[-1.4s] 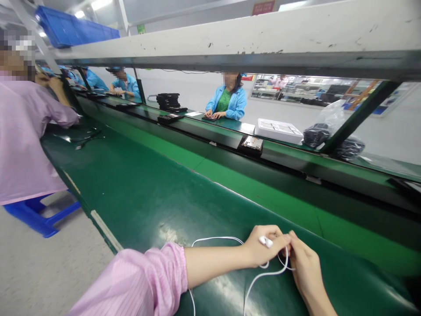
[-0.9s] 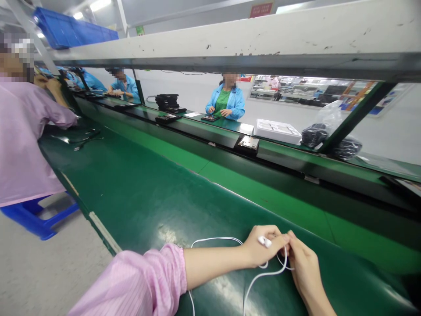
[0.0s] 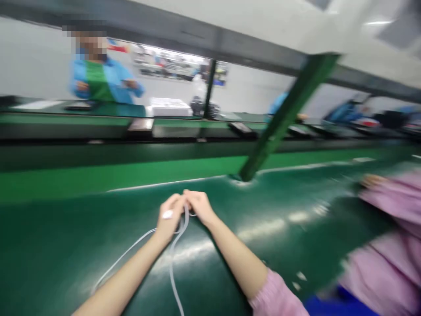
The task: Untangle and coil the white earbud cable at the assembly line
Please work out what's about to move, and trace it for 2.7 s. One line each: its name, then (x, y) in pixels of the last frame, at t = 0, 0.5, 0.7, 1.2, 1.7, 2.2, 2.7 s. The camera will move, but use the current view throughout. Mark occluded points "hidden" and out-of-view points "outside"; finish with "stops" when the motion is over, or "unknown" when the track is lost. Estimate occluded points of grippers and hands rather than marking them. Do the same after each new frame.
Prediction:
white earbud cable: (182, 226) (185, 221) stops

